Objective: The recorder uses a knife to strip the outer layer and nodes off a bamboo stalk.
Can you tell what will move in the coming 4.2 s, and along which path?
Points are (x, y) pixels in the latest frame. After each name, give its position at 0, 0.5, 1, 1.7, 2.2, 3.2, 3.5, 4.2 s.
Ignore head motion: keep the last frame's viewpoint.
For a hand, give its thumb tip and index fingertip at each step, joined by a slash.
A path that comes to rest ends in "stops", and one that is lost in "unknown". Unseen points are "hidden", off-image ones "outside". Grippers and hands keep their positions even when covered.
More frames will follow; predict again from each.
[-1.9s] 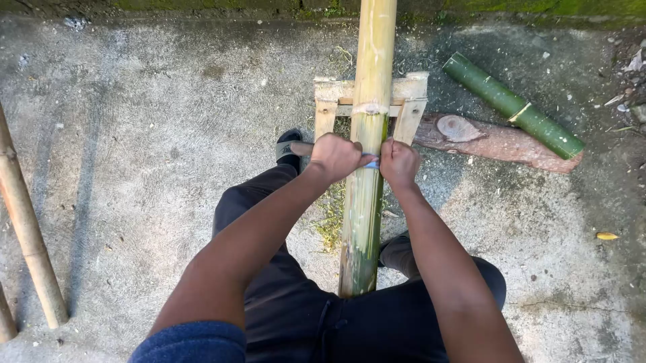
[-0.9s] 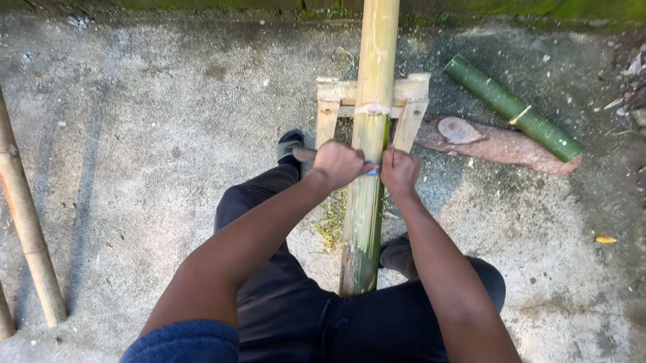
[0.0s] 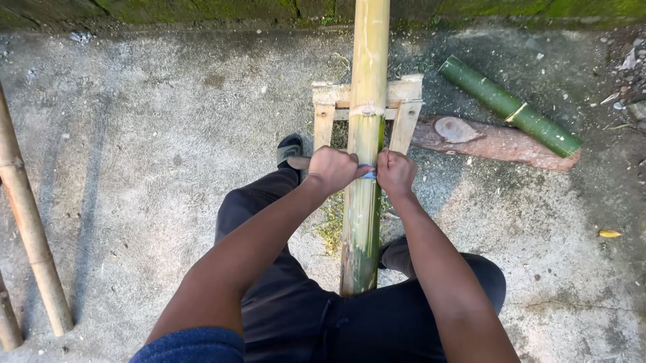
knife with wooden handle: (366, 173) (368, 172) (367, 167) (367, 177) (368, 178) (367, 188) (368, 190) (369, 194)
left hand: (369, 170)/(345, 169) (370, 172)/(345, 170) (372, 166)/(347, 164) (370, 174)/(347, 171) (371, 177)/(345, 175) (370, 186)/(345, 183) (371, 189)/(346, 185) (371, 194)/(345, 189)
right hand: (383, 148)/(384, 163) (385, 149)/(385, 167) (386, 145)/(386, 162) (385, 154)/(385, 167) (386, 155)/(385, 171) (385, 164)/(385, 177) (385, 166)/(385, 181) (385, 170)/(385, 185)

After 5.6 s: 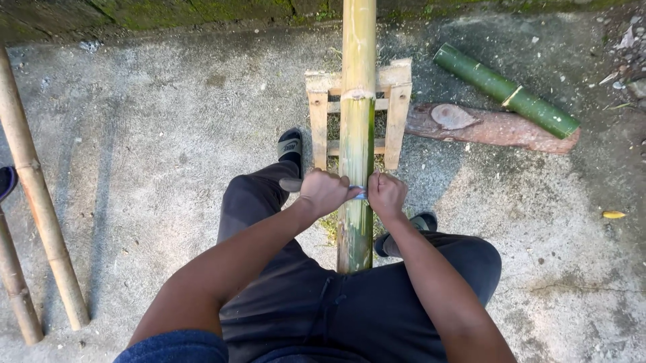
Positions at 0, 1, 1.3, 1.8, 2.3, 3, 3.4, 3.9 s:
knife with wooden handle: (358, 195) (359, 202) (358, 207) (356, 217) (355, 221) (355, 224) (355, 202) (361, 134)
left hand: (360, 193)/(335, 190) (360, 204)/(335, 201) (360, 207)/(334, 205) (357, 217)/(333, 213) (357, 222)/(333, 217) (356, 225)/(332, 220) (355, 201)/(331, 201) (361, 132)/(338, 134)
right hand: (375, 170)/(376, 187) (375, 182)/(376, 193) (375, 185)/(375, 201) (373, 194)/(374, 210) (373, 200)/(373, 214) (372, 200)/(373, 216) (371, 180)/(375, 201) (373, 109)/(375, 127)

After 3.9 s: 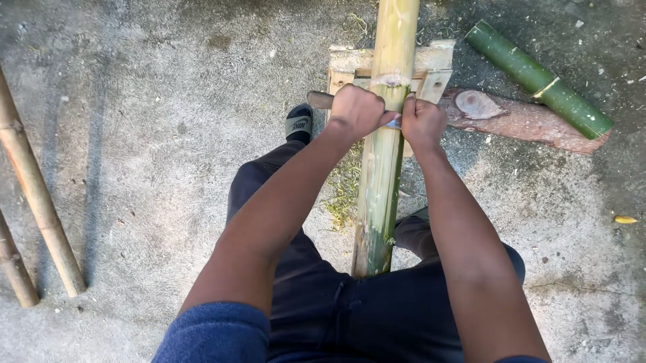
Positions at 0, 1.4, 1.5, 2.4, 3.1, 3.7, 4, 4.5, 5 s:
knife with wooden handle: (392, 121) (387, 124) (387, 124) (381, 138) (382, 139) (384, 138) (384, 142) (382, 149) (382, 153)
left hand: (394, 120)/(366, 120) (388, 124)/(361, 123) (388, 124)/(361, 123) (383, 137)/(357, 135) (385, 137)/(356, 135) (386, 139)/(359, 136) (385, 143)/(359, 140) (384, 148)/(357, 143) (383, 153)/(357, 148)
right hand: (409, 93)/(408, 113) (406, 94)/(406, 112) (406, 96)/(405, 113) (404, 111)/(401, 128) (404, 110)/(403, 127) (407, 111)/(405, 130) (407, 114)/(405, 131) (406, 122)/(405, 139) (405, 126)/(402, 140)

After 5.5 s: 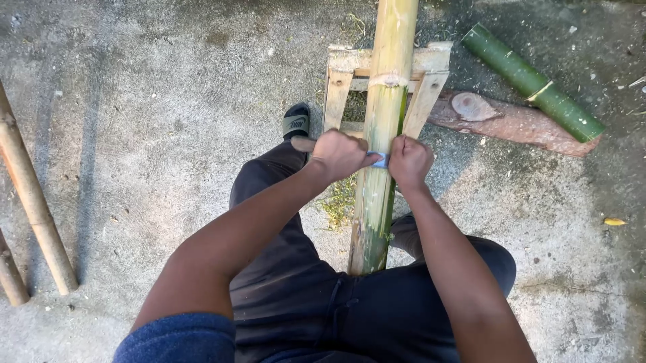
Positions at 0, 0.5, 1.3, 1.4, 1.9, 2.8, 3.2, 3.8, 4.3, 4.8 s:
knife with wooden handle: (378, 160) (375, 171) (374, 174) (376, 174) (374, 181) (374, 194) (372, 199) (374, 193) (372, 199) (370, 207)
left hand: (377, 163)/(352, 157) (375, 170)/(350, 163) (376, 175)/(350, 170) (377, 179)/(350, 170) (375, 184)/(348, 176) (374, 195)/(347, 187) (373, 200)/(346, 192) (375, 198)/(347, 193) (373, 203)/(347, 195) (371, 210)/(342, 203)
right hand: (400, 135)/(398, 153) (398, 145)/(396, 161) (399, 150)/(396, 165) (399, 150)/(396, 166) (399, 155)/(396, 170) (396, 170)/(394, 183) (395, 175)/(394, 190) (399, 170)/(397, 187) (396, 175)/(393, 193) (392, 182)/(391, 199)

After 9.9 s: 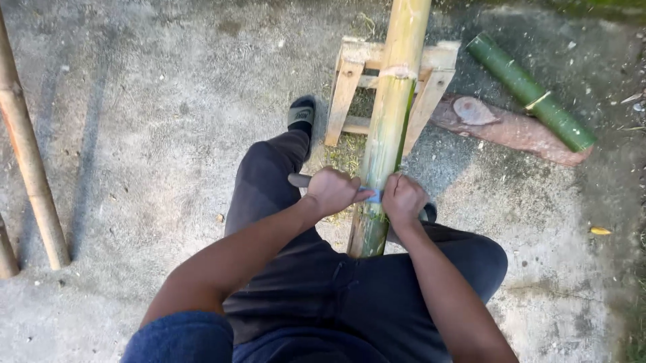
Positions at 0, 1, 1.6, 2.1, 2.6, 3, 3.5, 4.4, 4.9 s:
knife with wooden handle: (371, 196) (372, 204) (370, 208) (373, 204) (374, 206) (373, 202) (372, 154) (374, 153) (374, 147)
left hand: (368, 201)/(346, 195) (372, 204)/(348, 197) (368, 207)/(344, 200) (370, 207)/(348, 201) (374, 207)/(351, 200) (373, 207)/(351, 199) (374, 155)/(348, 156) (373, 153)/(349, 152) (373, 149)/(351, 148)
right hand: (395, 173)/(393, 190) (397, 182)/(396, 196) (393, 184)/(392, 201) (397, 181)/(396, 198) (400, 182)/(397, 201) (397, 181)/(397, 196) (398, 128)/(396, 150) (398, 126)/(399, 143) (397, 120)/(399, 137)

